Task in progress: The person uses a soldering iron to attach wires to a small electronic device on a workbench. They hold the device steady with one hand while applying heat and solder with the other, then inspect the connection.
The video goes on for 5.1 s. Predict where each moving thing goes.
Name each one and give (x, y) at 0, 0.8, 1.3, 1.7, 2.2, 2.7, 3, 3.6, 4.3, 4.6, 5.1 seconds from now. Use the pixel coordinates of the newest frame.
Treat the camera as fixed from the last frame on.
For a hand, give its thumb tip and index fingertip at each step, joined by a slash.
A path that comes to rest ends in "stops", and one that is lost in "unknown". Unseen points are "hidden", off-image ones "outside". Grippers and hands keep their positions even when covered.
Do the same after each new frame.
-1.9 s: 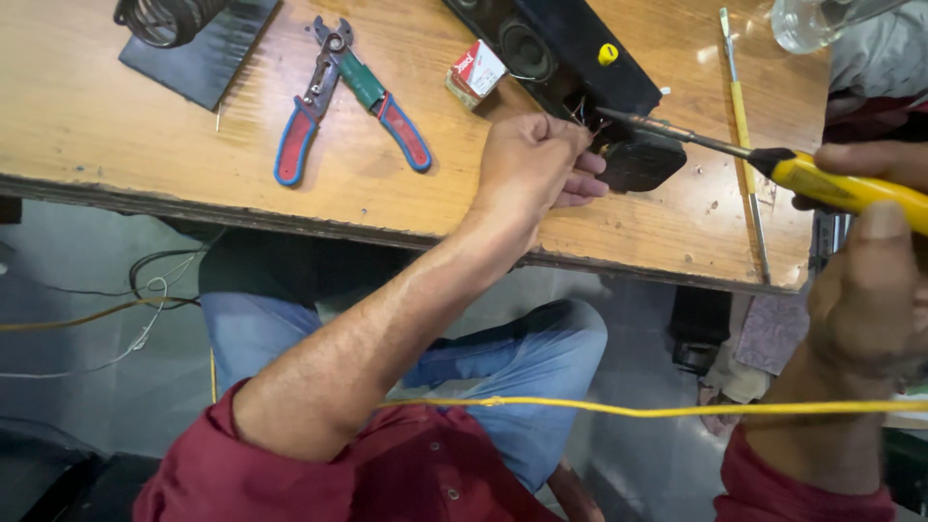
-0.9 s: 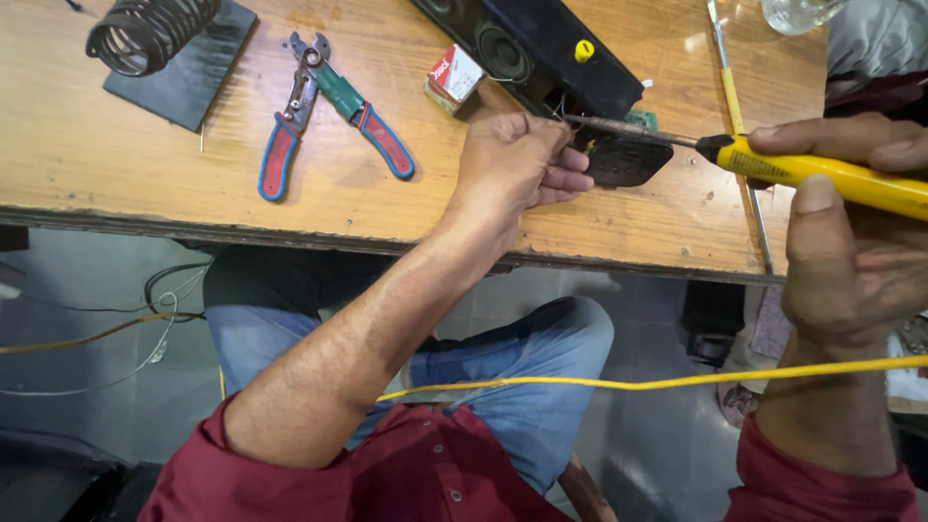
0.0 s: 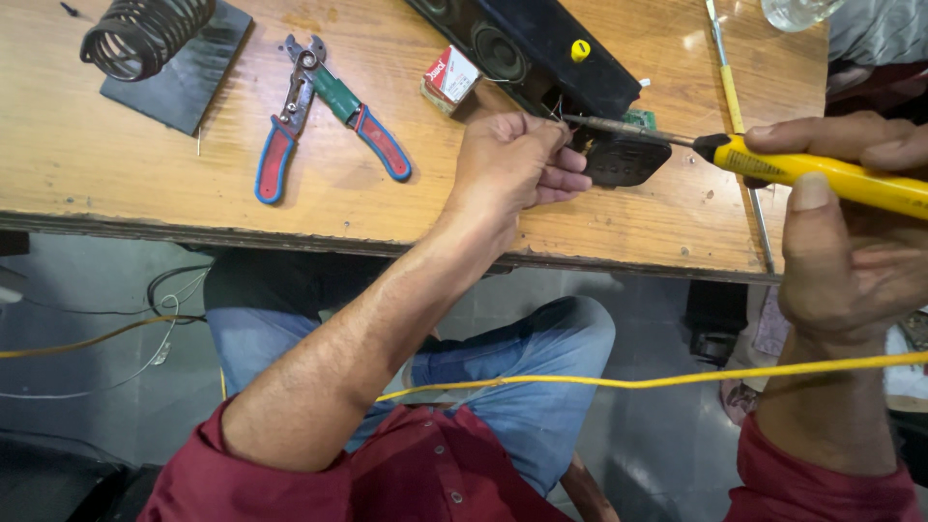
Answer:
yellow soldering iron: (754, 158) (754, 161) (750, 161) (751, 162) (751, 162) (770, 168) (794, 187) (819, 209) (841, 236) (858, 253) (846, 250)
left hand: (560, 123)/(566, 140) (559, 123)/(565, 140) (558, 123)/(562, 140) (557, 125)/(562, 141) (557, 125)/(562, 141) (560, 127)/(562, 139) (558, 128)/(564, 142) (552, 128)/(557, 140) (545, 118)/(550, 139) (549, 139)/(536, 137) (564, 113)/(551, 117)
right hand: (808, 168)/(858, 159) (813, 172)/(862, 167) (805, 171)/(855, 161) (805, 169)/(847, 157) (806, 174)/(855, 169) (833, 192)/(816, 168) (864, 234)/(821, 193) (874, 272)/(842, 257) (898, 287)/(872, 244) (893, 310)/(876, 268) (884, 310)/(876, 263)

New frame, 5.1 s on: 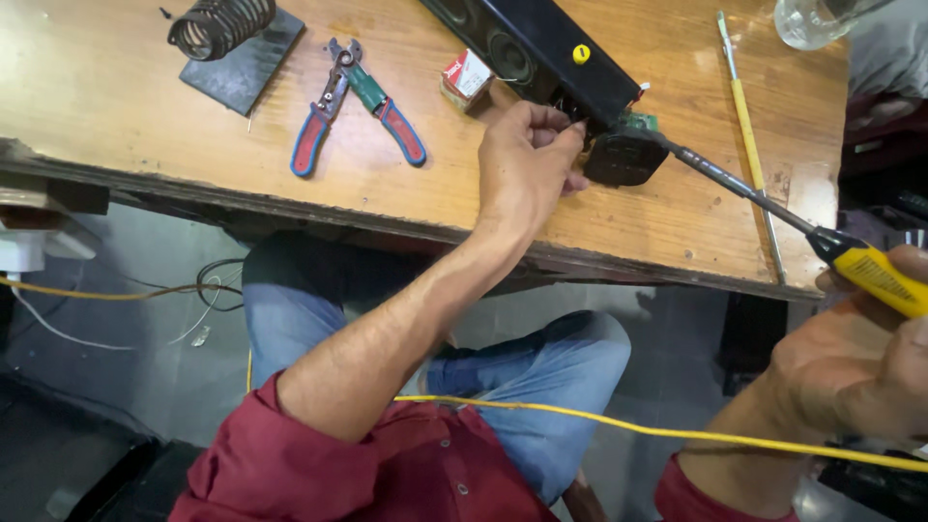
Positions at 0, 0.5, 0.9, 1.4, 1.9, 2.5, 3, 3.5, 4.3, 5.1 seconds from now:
yellow soldering iron: (864, 267) (867, 273) (863, 278) (851, 276) (844, 264) (842, 203) (750, 134) (692, 124) (694, 122) (682, 101)
thin speaker wires: (574, 119) (573, 115) (561, 126) (571, 110) (564, 115) (570, 115) (586, 120) (604, 128) stops
left hand: (582, 124)/(570, 129) (581, 120)/(571, 121) (574, 127)/(575, 118) (576, 110)/(579, 111) (554, 113)/(562, 129) (562, 116)/(566, 126) (576, 120)/(583, 110) (596, 121)/(607, 120) (608, 109)/(611, 123) (602, 131)/(607, 132)
right hand: (906, 330)/(897, 281) (917, 336)/(909, 278) (907, 338)/(890, 289) (898, 335)/(877, 290) (888, 322)/(871, 273) (856, 259)/(880, 238) (659, 159)/(666, 162) (614, 171)/(622, 164) (609, 162)/(623, 160) (619, 150)/(616, 141)

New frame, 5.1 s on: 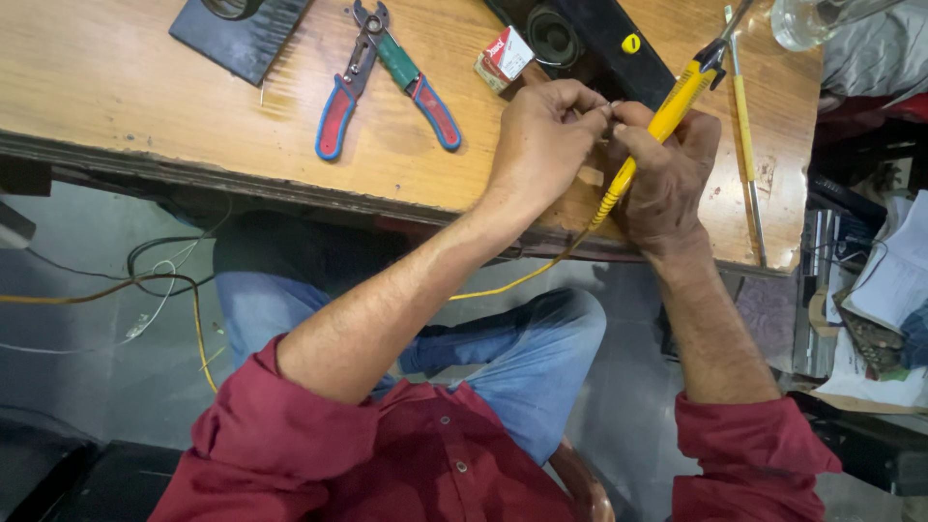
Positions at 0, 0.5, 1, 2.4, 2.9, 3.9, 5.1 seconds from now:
yellow soldering iron: (684, 93) (688, 87) (689, 96) (676, 93) (676, 93) (683, 103) (892, 346)
thin speaker wires: (609, 109) (604, 105) (608, 108) (597, 108) (596, 104) (594, 112) (591, 104)
left hand: (599, 115)/(602, 117) (578, 93)/(587, 92) (581, 107)/(586, 88) (579, 94)/(568, 94) (571, 96)/(590, 67) (579, 108)/(579, 92) (581, 103)/(589, 119)
right hand: (615, 135)/(623, 128) (615, 135)/(626, 130) (622, 139)/(635, 138) (606, 140)/(623, 138) (610, 132)/(626, 138) (608, 147)/(629, 152) (829, 273)/(807, 233)

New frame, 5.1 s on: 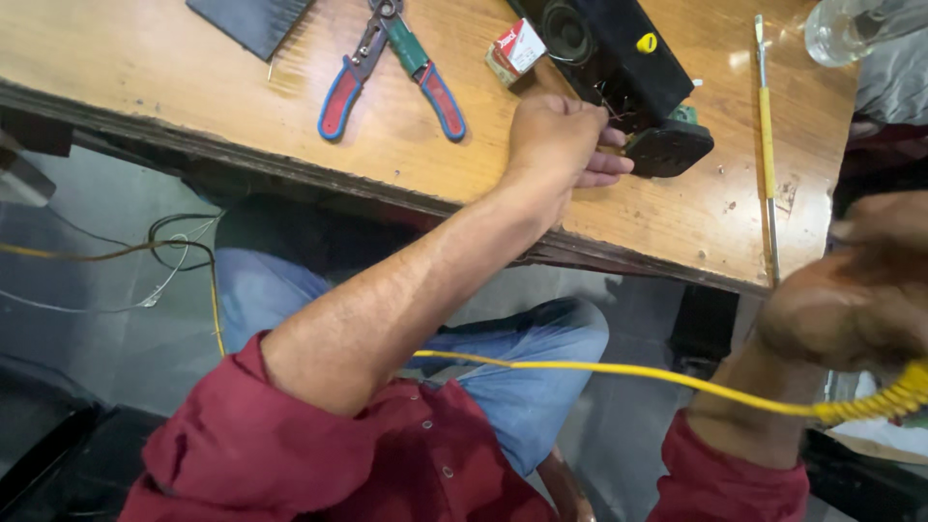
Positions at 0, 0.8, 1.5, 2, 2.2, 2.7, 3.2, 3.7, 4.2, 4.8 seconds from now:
yellow soldering iron: (911, 386) (836, 273) (733, 231) (720, 219) (720, 218) (720, 218) (719, 216) (717, 214) (716, 215) (731, 238)
thin speaker wires: (610, 110) (590, 121) stops
left hand: (600, 109)/(608, 125) (578, 117)/(577, 126) stops
right hand: (847, 303)/(828, 259) (883, 359)/(874, 323) (801, 284)/(806, 259) (775, 272)/(784, 248) (777, 269)/(787, 245) (779, 264)/(782, 249) (775, 267)/(784, 244) (767, 267)/(786, 242) (765, 268)/(784, 240) (792, 318)/(803, 282)

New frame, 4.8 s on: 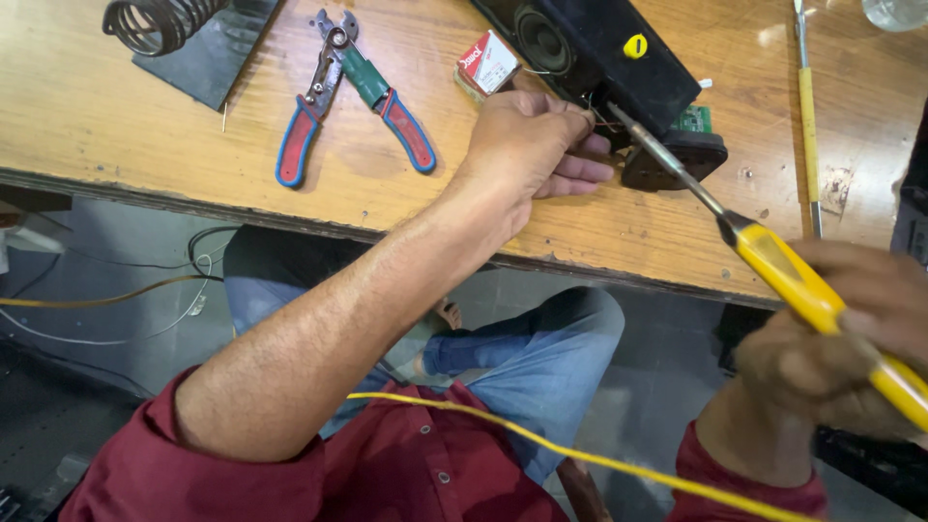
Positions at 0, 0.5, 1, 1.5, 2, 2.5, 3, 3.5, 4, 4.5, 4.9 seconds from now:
yellow soldering iron: (766, 254) (917, 250) (827, 195) (796, 220) (800, 230) (800, 234) (798, 246) (807, 237) (826, 221) (816, 102) (752, 55)
thin speaker wires: (596, 116) (590, 118) (581, 128) (575, 140) (579, 143) (581, 146) (584, 150) (591, 148) (602, 142) (603, 128) (599, 113)
left hand: (582, 111)/(587, 123) (578, 114)/(582, 124) (566, 124)/(571, 134) (558, 137)/(564, 150) (564, 138)/(567, 153) (564, 141)/(573, 154) (571, 145)/(577, 160) (575, 146)/(582, 158) (586, 140)/(596, 151) (588, 121)/(598, 137) (587, 113)/(591, 119)
right hand: (840, 354)/(857, 306) (917, 370)/(925, 301) (846, 286)/(868, 244) (822, 311)/(843, 273) (829, 325)/(843, 281) (819, 333)/(840, 288) (812, 346)/(843, 287) (822, 337)/(847, 293) (830, 317)/(866, 279) (742, 184)/(768, 153) (635, 125)/(703, 94)

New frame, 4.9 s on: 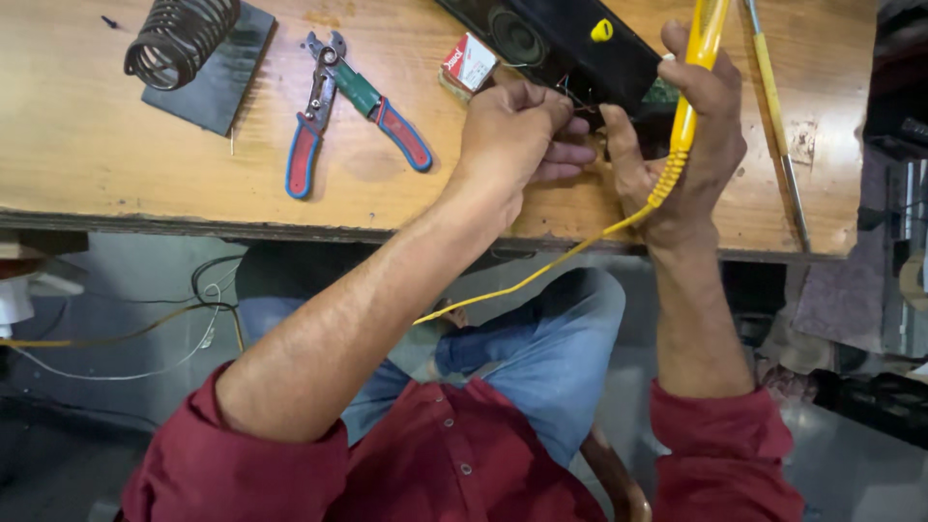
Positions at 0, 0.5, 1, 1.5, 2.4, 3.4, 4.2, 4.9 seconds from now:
yellow soldering iron: (708, 26) (680, 28) (685, 27) (683, 31) (685, 26) stops
thin speaker wires: (574, 99) (578, 92) (583, 88) (581, 88) (589, 86) stops
left hand: (564, 100)/(568, 106) (569, 84)/(573, 92) (574, 89)/(575, 97) (561, 87)/(570, 84) (579, 87)/(579, 76) (587, 89)/(584, 78) (588, 87)/(591, 71) (586, 73)/(592, 75)
right hand: (610, 104)/(668, 67) (614, 96)/(648, 64) (621, 92)/(656, 62) (620, 92)/(654, 62) (622, 88)/(654, 60) (622, 94)/(657, 58) stops

